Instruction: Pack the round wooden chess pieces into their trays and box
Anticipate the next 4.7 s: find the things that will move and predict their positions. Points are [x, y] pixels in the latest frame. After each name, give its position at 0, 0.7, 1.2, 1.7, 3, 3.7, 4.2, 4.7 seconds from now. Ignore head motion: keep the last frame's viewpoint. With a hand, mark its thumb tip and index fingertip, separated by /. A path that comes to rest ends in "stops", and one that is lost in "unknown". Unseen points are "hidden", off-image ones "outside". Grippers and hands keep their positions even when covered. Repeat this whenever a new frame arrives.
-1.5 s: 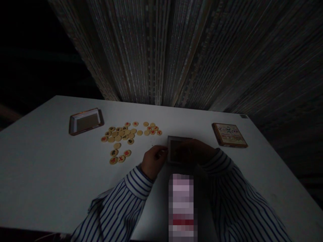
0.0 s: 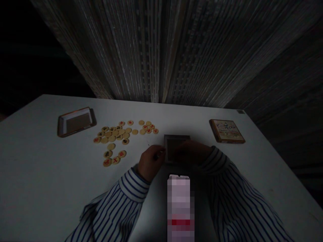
right hand: [176, 158]/[173, 161] [176, 158]/[173, 162] [175, 159]/[171, 160] [183, 156]/[179, 160] [180, 156]/[177, 159] [176, 158]/[172, 160] [183, 157]/[179, 160] [183, 158]/[179, 159]

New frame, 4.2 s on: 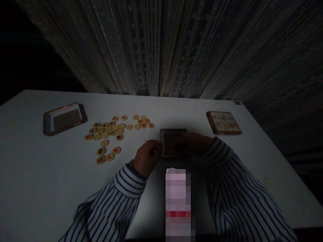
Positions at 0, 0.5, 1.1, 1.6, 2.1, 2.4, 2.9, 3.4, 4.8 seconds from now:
left hand: [160, 148]/[162, 145] [160, 148]/[162, 145] [160, 148]/[162, 145] [160, 148]/[162, 145] [160, 148]/[162, 145] [161, 148]/[163, 144] [162, 149]/[164, 145] [163, 149]/[164, 146] [167, 152]/[169, 147]
right hand: [180, 151]/[176, 154] [180, 151]/[176, 153] [182, 151]/[177, 152] [186, 149]/[182, 151] [187, 148]/[183, 149] [189, 146]/[186, 144] [188, 149]/[185, 148] [188, 152]/[185, 151] [187, 152]/[185, 150]

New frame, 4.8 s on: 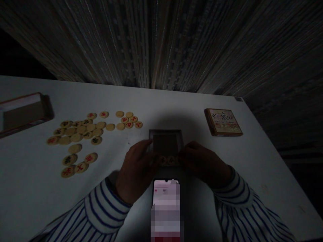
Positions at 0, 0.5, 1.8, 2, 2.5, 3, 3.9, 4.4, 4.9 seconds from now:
right hand: [180, 159]/[177, 155] [181, 158]/[177, 156] [175, 161]/[169, 155] [175, 161]/[169, 155] [175, 161]/[169, 155] [176, 160]/[170, 154] [179, 156]/[174, 151] [181, 156]/[176, 150] [178, 159]/[173, 154]

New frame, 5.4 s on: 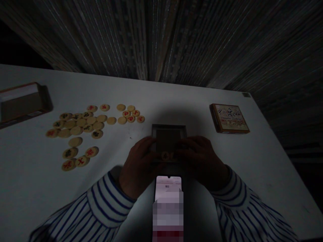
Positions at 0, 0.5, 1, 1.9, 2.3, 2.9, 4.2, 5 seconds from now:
left hand: [161, 162]/[161, 155] [162, 164]/[162, 146] [161, 162]/[163, 150] [159, 162]/[159, 144] [158, 161]/[158, 144] [141, 152]/[145, 149] outside/[21, 152] [28, 138]/[44, 134]
right hand: [179, 157]/[174, 152] [185, 152]/[182, 148] [184, 154]/[182, 151] [190, 147]/[184, 139] [189, 147]/[183, 137] [200, 135]/[197, 135] [122, 155]/[123, 151] [75, 160]/[81, 156]

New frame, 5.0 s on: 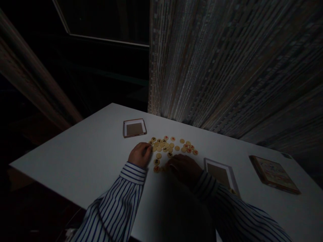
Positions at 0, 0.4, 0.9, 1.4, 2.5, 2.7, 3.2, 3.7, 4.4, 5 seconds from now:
round wooden chess piece with black character: [158, 156] [159, 156] hidden hidden [157, 149] [157, 150] [157, 151] [154, 149] [154, 151] [159, 154]
left hand: [150, 147]/[151, 146] [146, 146]/[148, 146] [145, 146]/[147, 145] [148, 147]/[151, 146] [157, 153]/[157, 148] [157, 152]/[157, 148] [159, 154]/[159, 148] [159, 152]/[155, 149] [159, 151]/[155, 149] [163, 153]/[159, 152]
right hand: [170, 166]/[168, 166] [163, 161]/[160, 158] [159, 159]/[157, 156] [159, 159]/[160, 157] [159, 149]/[156, 154] [159, 148]/[158, 154] [159, 148]/[158, 151] [160, 149]/[159, 153] [163, 151]/[162, 154] [171, 156]/[167, 157]

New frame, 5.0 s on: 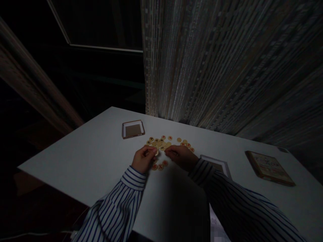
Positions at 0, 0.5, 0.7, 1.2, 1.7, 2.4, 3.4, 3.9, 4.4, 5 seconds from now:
round wooden chess piece with black character: [156, 153] [167, 155] [173, 156] [183, 155] [194, 157] [206, 157] [207, 157] [207, 159] stops
left hand: [159, 150]/[156, 151] [169, 153]/[167, 153] [173, 154]/[172, 153] [184, 155]/[181, 150] [194, 156]/[192, 151] [206, 156]/[203, 153] [205, 158]/[203, 156] [206, 160]/[204, 158] [207, 161]/[204, 159] [207, 163]/[204, 161]
right hand: [167, 153]/[164, 155] [176, 155]/[171, 157] [180, 158]/[175, 158] [191, 159]/[185, 155] [201, 162]/[195, 153] [209, 162]/[203, 154] [210, 161]/[205, 158] [211, 163]/[204, 159] [210, 164]/[204, 161] [210, 161]/[205, 162]

